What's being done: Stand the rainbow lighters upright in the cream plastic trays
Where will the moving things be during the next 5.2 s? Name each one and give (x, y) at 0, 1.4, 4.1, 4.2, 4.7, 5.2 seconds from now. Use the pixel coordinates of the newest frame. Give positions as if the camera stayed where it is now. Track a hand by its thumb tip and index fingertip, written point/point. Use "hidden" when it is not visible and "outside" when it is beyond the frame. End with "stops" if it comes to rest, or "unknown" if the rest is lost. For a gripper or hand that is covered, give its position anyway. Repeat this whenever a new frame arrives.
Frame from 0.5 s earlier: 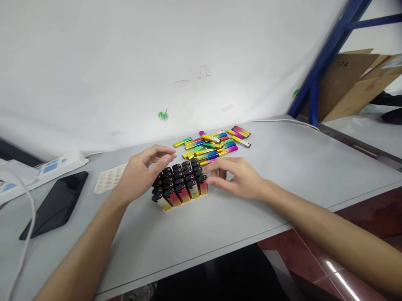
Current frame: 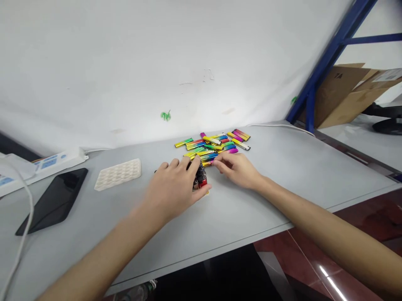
cream tray filled with lighters: (185, 184) (141, 146) (129, 149) stops
red and gold lighter: (203, 181) (144, 144) (141, 147) stops
cream plastic slotted tray: (119, 174) (119, 174) (173, 182) (181, 177) (192, 189) (192, 189)
blue and gold lighter: (210, 157) (210, 157) (210, 157) (210, 157) (210, 158) (221, 144)
left hand: (208, 184)/(199, 164) (149, 143)/(147, 130) (189, 191)/(185, 169) (194, 187)/(191, 172) (203, 201)/(204, 184) (197, 185)/(200, 180)
right hand: (214, 163)/(217, 169) (214, 170)/(215, 175) (214, 139)/(209, 143) (210, 148)/(208, 150) (212, 160)/(217, 156) (217, 137)/(222, 143)

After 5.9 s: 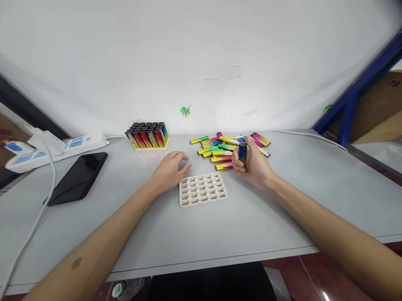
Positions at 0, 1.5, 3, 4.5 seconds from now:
cream plastic slotted tray: (202, 189) (207, 191) (229, 192) (220, 185)
blue and gold lighter: (242, 156) (224, 158) (211, 170) (201, 167)
magenta and gold lighter: (245, 156) (245, 156) (245, 156) (250, 149)
left hand: (189, 163)/(188, 161) (200, 208)/(201, 178) (220, 209)/(210, 183) (208, 199)/(199, 179)
right hand: (242, 134)/(239, 158) (220, 158)/(220, 167) (212, 177)/(216, 175) (243, 138)/(246, 146)

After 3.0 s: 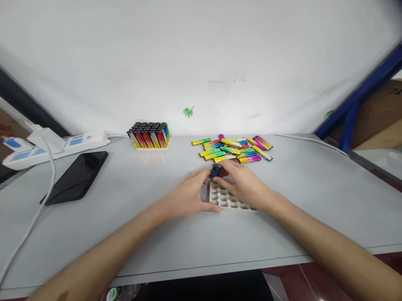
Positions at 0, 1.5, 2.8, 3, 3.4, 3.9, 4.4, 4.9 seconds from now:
cream plastic slotted tray: (231, 196) (223, 187) (223, 187) (223, 187) (223, 187) (224, 188) (230, 192) (230, 193)
magenta and gold lighter: (250, 159) (254, 152) (251, 159) (249, 159) (249, 160) (236, 154) (223, 172) (220, 174)
left hand: (223, 213)/(213, 186) (211, 202)/(202, 181) (213, 202)/(201, 182) (212, 202)/(201, 181) (213, 202)/(202, 181) (216, 206)/(204, 182) (223, 211)/(211, 185) (222, 213)/(211, 182)
right hand: (215, 179)/(220, 178) (248, 141)/(250, 150) (244, 149)/(249, 164) (244, 148)/(247, 163) (243, 149)/(246, 163) (237, 149)/(234, 154) (218, 174)/(225, 166) (234, 163)/(232, 162)

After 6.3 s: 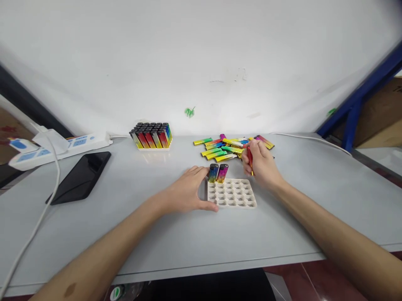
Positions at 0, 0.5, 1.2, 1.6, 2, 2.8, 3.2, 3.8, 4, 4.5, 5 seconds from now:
cream plastic slotted tray: (231, 192) (231, 192) (231, 193) (231, 193) (231, 192) (222, 183) stops
red and gold lighter: (250, 160) (253, 154) (252, 159) (238, 163) (230, 170) (220, 164) stops
left hand: (222, 210)/(210, 186) (223, 211)/(213, 183) (223, 211)/(212, 185) (223, 210)/(212, 184) (223, 210)/(211, 185) (214, 200)/(203, 176) (212, 197)/(201, 174) stops
right hand: (248, 138)/(247, 149) (250, 138)/(245, 154) (245, 147)/(251, 164) (238, 147)/(235, 158) (228, 164)/(232, 159) (242, 160)/(245, 159) (254, 165)/(251, 162) (242, 149)/(239, 151) (248, 141)/(245, 149) (249, 139)/(254, 166) (250, 139)/(257, 164)

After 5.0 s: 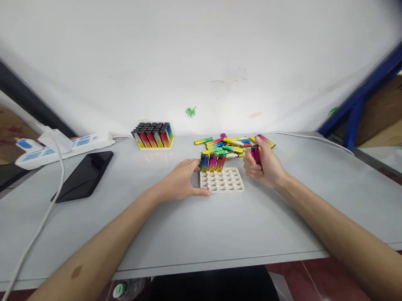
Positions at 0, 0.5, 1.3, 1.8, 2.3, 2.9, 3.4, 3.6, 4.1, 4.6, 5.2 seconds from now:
magenta and gold lighter: (256, 156) (248, 158) (233, 161) (229, 162) stops
silver and gold lighter: (264, 151) (264, 151) (264, 151) (264, 150) (264, 149) (264, 149) (260, 152) (259, 152) (257, 154) (243, 159) (237, 161)
right hand: (251, 138)/(258, 163) (246, 141)/(241, 160) (227, 162)/(232, 157) (248, 145)/(250, 156) (268, 154)/(276, 156) (256, 137)/(256, 144) (256, 139)/(252, 150) (255, 140)/(251, 148) (252, 141)/(249, 150) (243, 145)/(240, 156) (237, 155)/(232, 152)

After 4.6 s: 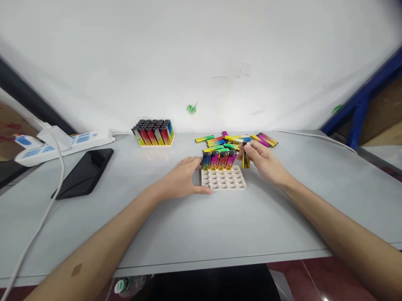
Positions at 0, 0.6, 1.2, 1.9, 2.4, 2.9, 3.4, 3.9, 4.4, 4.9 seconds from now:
silver and gold lighter: (246, 156) (239, 159) stops
red and gold lighter: (268, 139) (268, 139) (268, 137) (269, 145) (274, 145) (271, 141) (259, 149) (261, 150) (266, 148) (261, 151)
right hand: (245, 143)/(242, 154) (239, 152)/(233, 149) (261, 139)/(263, 132) (273, 143)/(270, 141) (269, 148)/(269, 147) (271, 130)/(260, 139) (255, 133)/(249, 151) (257, 135)/(262, 156) (264, 133)/(268, 153) (262, 133)/(255, 153)

